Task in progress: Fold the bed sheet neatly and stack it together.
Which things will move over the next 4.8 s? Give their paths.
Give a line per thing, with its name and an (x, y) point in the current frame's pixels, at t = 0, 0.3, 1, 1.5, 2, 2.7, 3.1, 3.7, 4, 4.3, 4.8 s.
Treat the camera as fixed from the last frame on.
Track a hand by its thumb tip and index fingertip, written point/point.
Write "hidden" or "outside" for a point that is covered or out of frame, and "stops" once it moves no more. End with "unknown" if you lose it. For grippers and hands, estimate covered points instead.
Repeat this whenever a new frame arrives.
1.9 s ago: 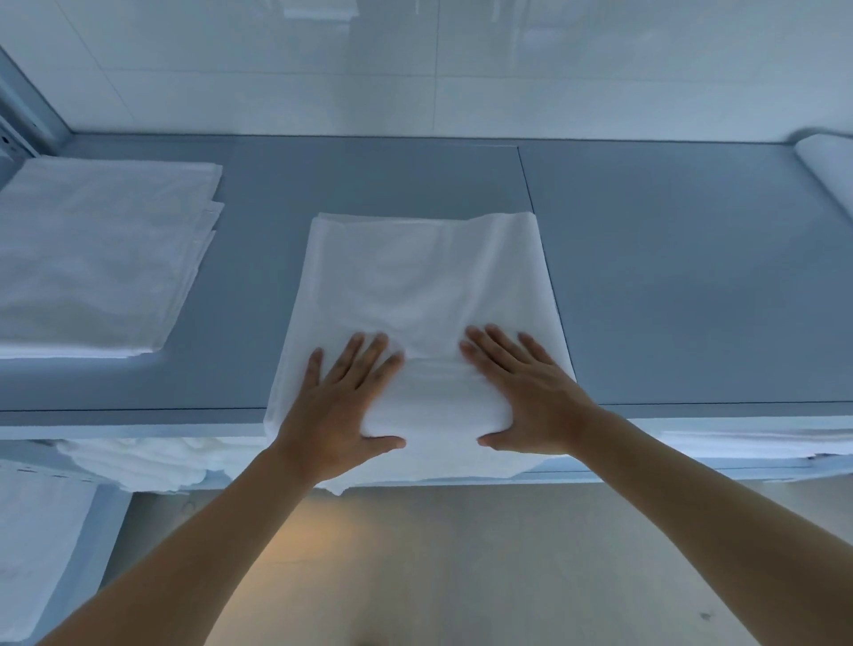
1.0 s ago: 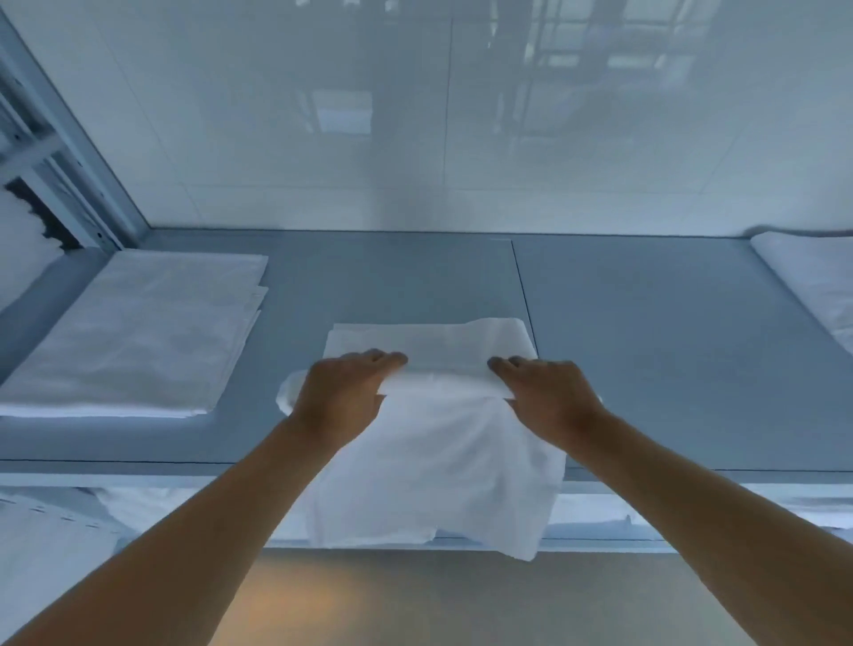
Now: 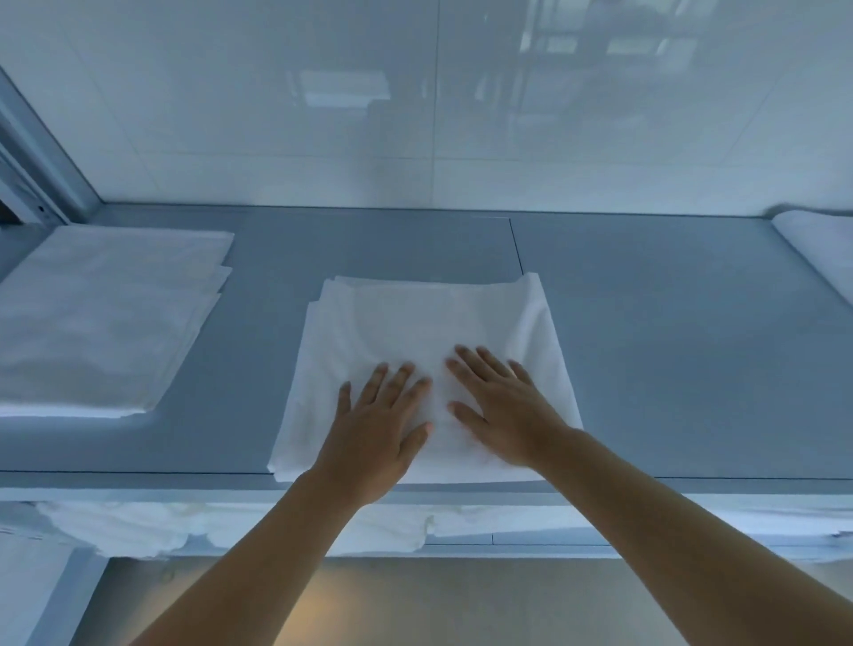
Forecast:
white bed sheet: (426, 377) (427, 376) (440, 404) (427, 411) (428, 413) (402, 387) (388, 369) (390, 370) (351, 357) (254, 311) (196, 332)
left hand: (425, 421)/(425, 378) (408, 404)/(403, 360) (424, 424)/(412, 370) (401, 395)/(403, 356) (409, 425)/(406, 382) (336, 375)/(346, 344) (284, 352)/(272, 318) (261, 339)/(249, 302) (189, 307)/(177, 268) (17, 255)/outside outside
right hand: (453, 401)/(451, 355) (481, 346)/(493, 311) (481, 427)/(516, 388) (452, 387)/(465, 339) (461, 404)/(491, 366) (403, 380)/(426, 339) (386, 356)/(427, 329) (403, 352)/(418, 320) (336, 318)/(350, 283) (190, 256)/(205, 218) (114, 320)/(160, 292)

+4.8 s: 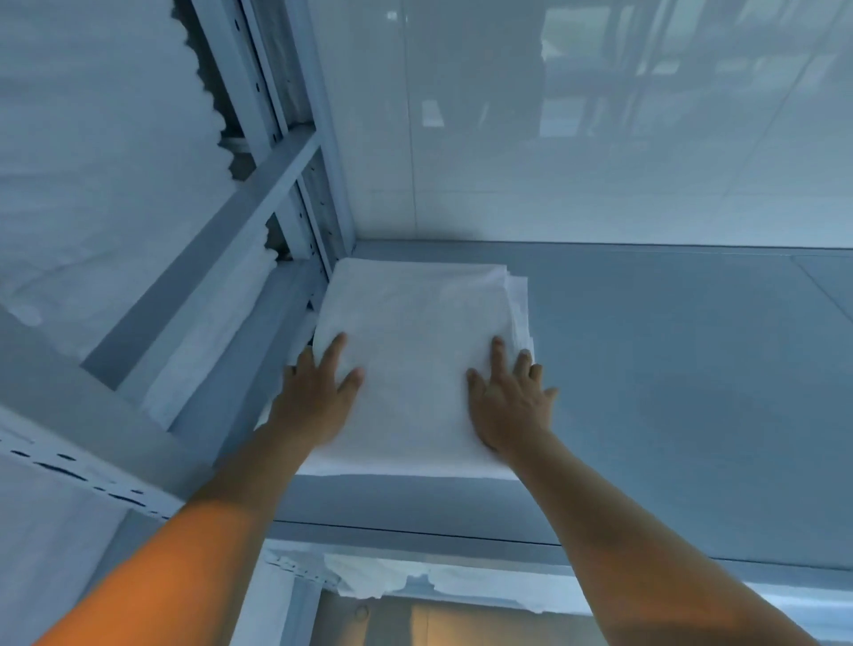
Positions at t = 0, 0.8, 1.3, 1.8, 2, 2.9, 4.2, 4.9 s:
white bed sheet: (416, 366) (372, 358) (372, 358) hidden hidden hidden hidden hidden
left hand: (361, 368)/(342, 333) (566, 357)/(551, 323) outside outside outside outside outside outside
right hand: (475, 371)/(503, 340) (680, 391)/(703, 357) outside outside outside outside outside outside

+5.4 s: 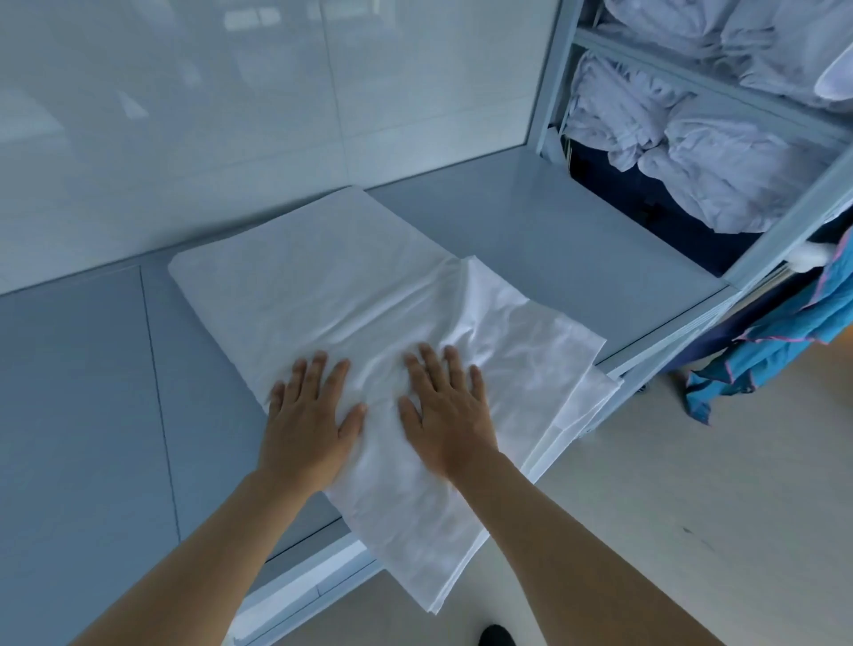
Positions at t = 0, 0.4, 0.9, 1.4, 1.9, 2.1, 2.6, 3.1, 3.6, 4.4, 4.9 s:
white bed sheet: (393, 353) (398, 367) (405, 372) (405, 385) (380, 402) (379, 396) (372, 432) (348, 425) (355, 432) (206, 226) (299, 398)
left hand: (359, 406)/(341, 366) (371, 393)/(361, 361) (402, 394)/(397, 357) (395, 388)/(388, 352) (375, 445)/(362, 393) (333, 386)/(321, 350) (326, 448)/(295, 398) (327, 595)/(293, 495) (295, 627)/(305, 518) (57, 392)/(83, 319) (251, 430)/(233, 394)
right hand: (404, 396)/(413, 351) (485, 396)/(498, 362) (598, 392)/(585, 381) (616, 449)/(596, 439) (401, 356)/(398, 316) (398, 358)/(394, 318) (413, 405)/(415, 355) (456, 500)/(407, 426) (476, 481)/(418, 442) (391, 275)/(337, 245) (309, 402)/(299, 357)

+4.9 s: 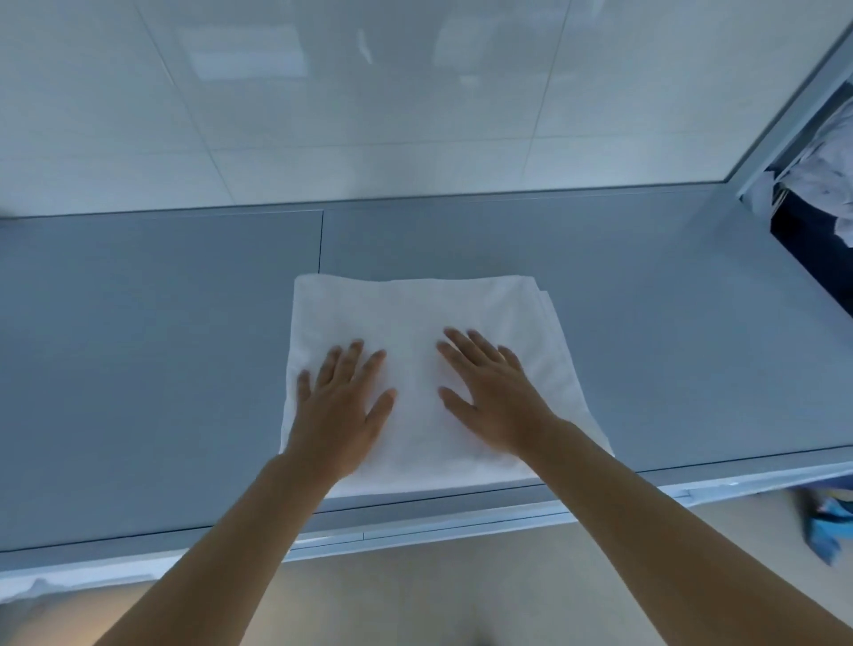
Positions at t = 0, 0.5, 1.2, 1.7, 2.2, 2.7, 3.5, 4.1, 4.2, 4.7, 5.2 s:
white bed sheet: (433, 380) (431, 375) (404, 418) (301, 429) (301, 431) (204, 427) (66, 423) (76, 420) (70, 424) (9, 436) outside
left hand: (387, 391)/(378, 354) (391, 387)/(379, 345) (329, 405)/(342, 373) (221, 421)/(226, 379) (252, 433)/(234, 387) (151, 417)/(143, 368) (9, 407)/(28, 358) (3, 412)/outside outside outside outside
right hand: (441, 386)/(442, 341) (439, 349)/(445, 307) (386, 450)/(387, 397) (252, 433)/(281, 389) (334, 411)/(335, 363) (236, 411)/(248, 364) (103, 408)/(128, 361) (132, 393)/(186, 357) (129, 395)/(187, 360) (84, 417)/(128, 369) outside

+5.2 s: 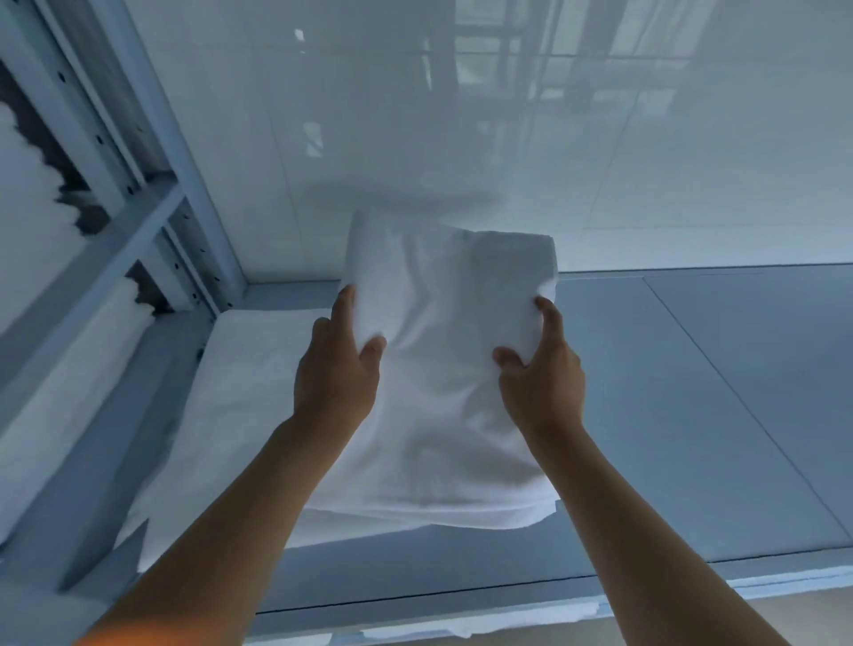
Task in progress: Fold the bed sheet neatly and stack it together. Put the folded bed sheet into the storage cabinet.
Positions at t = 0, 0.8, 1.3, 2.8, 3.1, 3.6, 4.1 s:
white bed sheet: (443, 373) (294, 421) (372, 471) (570, 511) (564, 508) (566, 507) (776, 635)
stack of folded white sheets: hidden hidden (378, 498) (542, 536) (535, 531) (536, 530) (700, 634)
left hand: (377, 334)/(346, 286) (226, 411)/(191, 379) (305, 468)/(267, 427) (522, 499)/(451, 516) (512, 494)/(456, 509) (523, 489)/(460, 502) (742, 591)/(634, 566)
right hand: (503, 348)/(542, 297) (346, 401)/(390, 363) (431, 463)/(474, 415) (615, 513)/(678, 462) (620, 503)/(671, 483) (604, 515)/(658, 502) outside

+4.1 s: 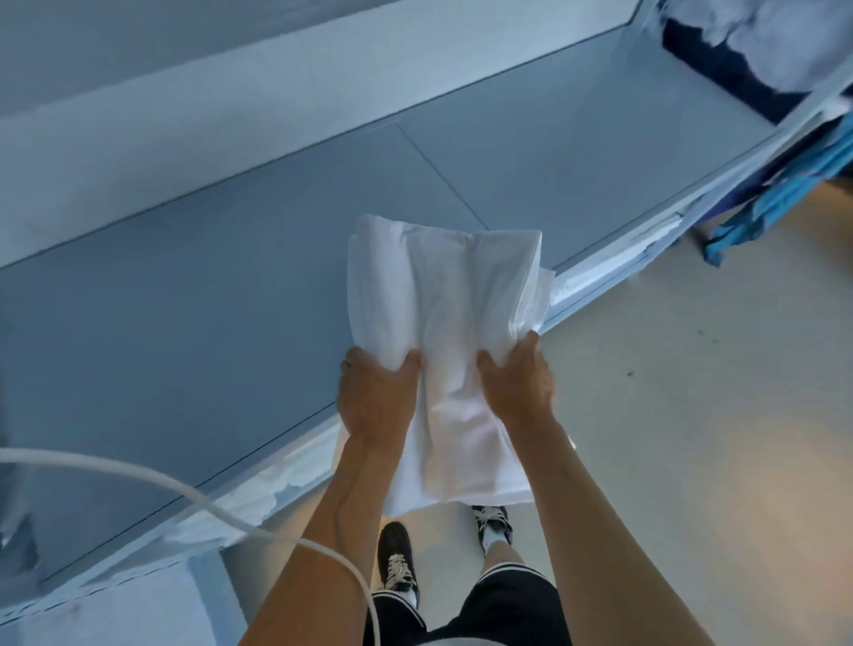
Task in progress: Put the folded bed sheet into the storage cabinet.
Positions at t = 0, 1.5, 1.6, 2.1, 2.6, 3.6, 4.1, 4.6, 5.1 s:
white bed sheet: (446, 360) outside outside outside outside outside outside outside outside
stack of folded white sheets: (446, 376) outside outside outside outside outside outside outside outside
left hand: (415, 347)/(368, 362) outside outside outside outside outside outside outside outside
right hand: (483, 354)/(516, 343) outside outside outside outside outside outside outside outside

